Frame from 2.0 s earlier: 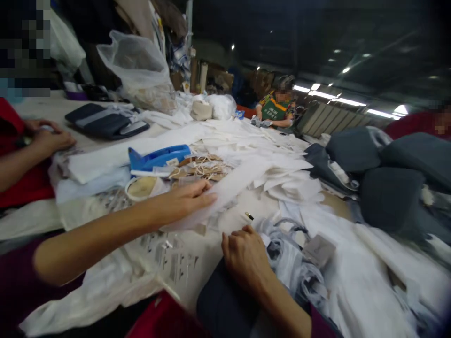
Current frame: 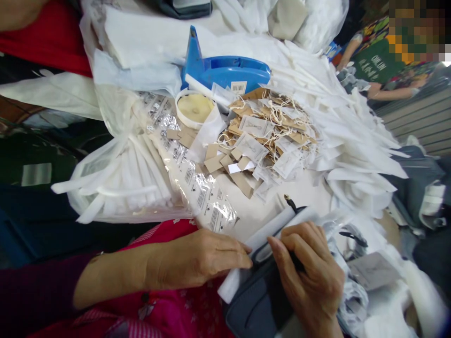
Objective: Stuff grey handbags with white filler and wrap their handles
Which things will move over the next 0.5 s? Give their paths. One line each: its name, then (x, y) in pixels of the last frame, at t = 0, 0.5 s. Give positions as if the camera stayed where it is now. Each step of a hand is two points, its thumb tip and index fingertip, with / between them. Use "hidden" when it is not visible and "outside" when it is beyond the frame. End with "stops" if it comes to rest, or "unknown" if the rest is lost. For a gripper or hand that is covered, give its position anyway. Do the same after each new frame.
white foam strip: (262, 240) (280, 243)
grey handbag with bundled straps: (266, 299) (275, 303)
left hand: (233, 265)/(257, 274) (255, 268)/(253, 271)
right hand: (272, 237)/(278, 257) (303, 248)/(296, 274)

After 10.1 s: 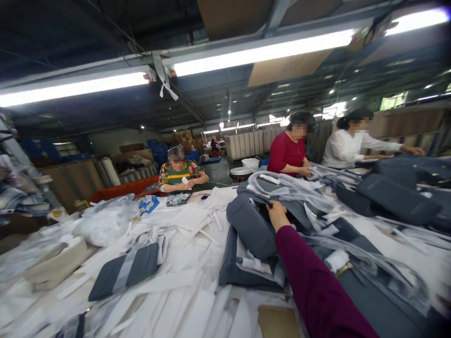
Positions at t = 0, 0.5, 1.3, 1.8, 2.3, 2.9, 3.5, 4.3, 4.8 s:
grey handbag with gold zipper: (271, 192) (273, 283) hidden hidden hidden hidden hidden hidden hidden

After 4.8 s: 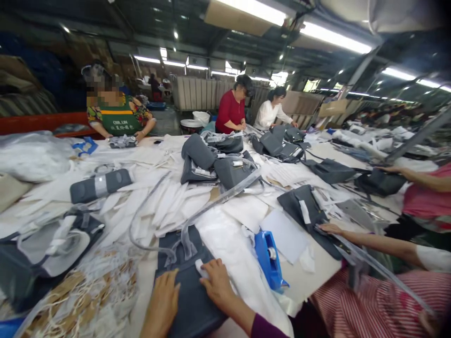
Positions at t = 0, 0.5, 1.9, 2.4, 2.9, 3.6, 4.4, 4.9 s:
grey handbag with gold zipper: (187, 286) (186, 290) (195, 304) (195, 304) (195, 304) (195, 304) (181, 312) (180, 317)
white wrapping sheet: (247, 210) (245, 209) (197, 256) (186, 289) (186, 294) (187, 292) (180, 299) (180, 299)
left hand: (176, 285)/(178, 273) (211, 281)/(202, 264) (146, 334)/(140, 304) outside/(123, 325) (201, 286)/(198, 267) (202, 282)/(199, 265) (200, 335)/(206, 302) (205, 331)/(211, 305)
right hand: (205, 276)/(201, 266) (244, 222)/(245, 215) (216, 271)/(215, 258) (212, 292)/(202, 276) (209, 283)/(204, 275) (218, 287)/(217, 274) (217, 315)/(222, 300) (206, 311)/(204, 293)

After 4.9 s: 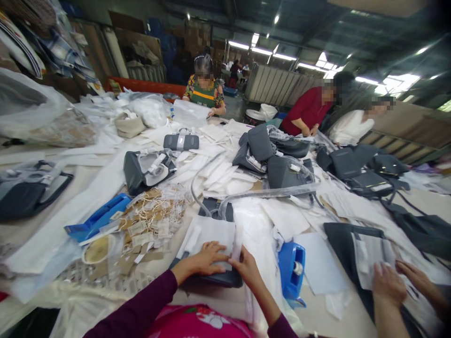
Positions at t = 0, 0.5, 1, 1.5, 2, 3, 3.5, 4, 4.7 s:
grey handbag with gold zipper: (210, 252) (212, 250) (214, 245) (216, 246) (215, 241) (207, 272) (209, 271) (210, 274) (221, 268)
left hand: (224, 272)/(232, 260) (223, 271)/(232, 247) (224, 267)/(233, 244) (214, 218)/(227, 227) (213, 243)/(213, 248) (202, 228)/(208, 230) (206, 227)/(205, 221) (228, 235)/(233, 237) (235, 240)/(237, 233)
right hand: (230, 260)/(231, 248) (262, 203)/(262, 203) (279, 180)/(276, 180) (237, 210)/(227, 209) (227, 229)/(218, 213) (202, 215)/(198, 218) (196, 262)/(195, 249) (223, 267)/(213, 266) (232, 229)/(228, 243)

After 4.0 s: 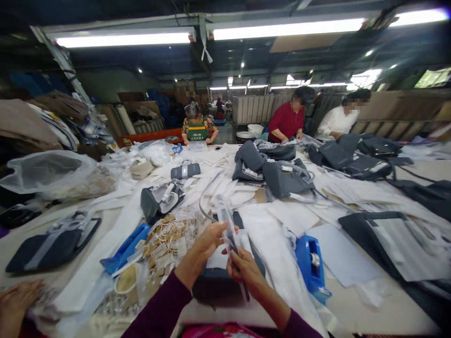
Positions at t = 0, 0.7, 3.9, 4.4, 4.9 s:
grey handbag with gold zipper: (224, 263) (234, 260) (218, 241) (227, 251) (233, 252)
left hand: (229, 224)/(235, 227) (235, 226)/(238, 224) (228, 225)/(228, 231) (234, 224)/(236, 230) (235, 216)/(238, 223)
right hand: (231, 249)/(225, 256) (237, 225)/(235, 237) (220, 250)/(221, 248) (232, 250)/(232, 247) (235, 237)/(237, 236)

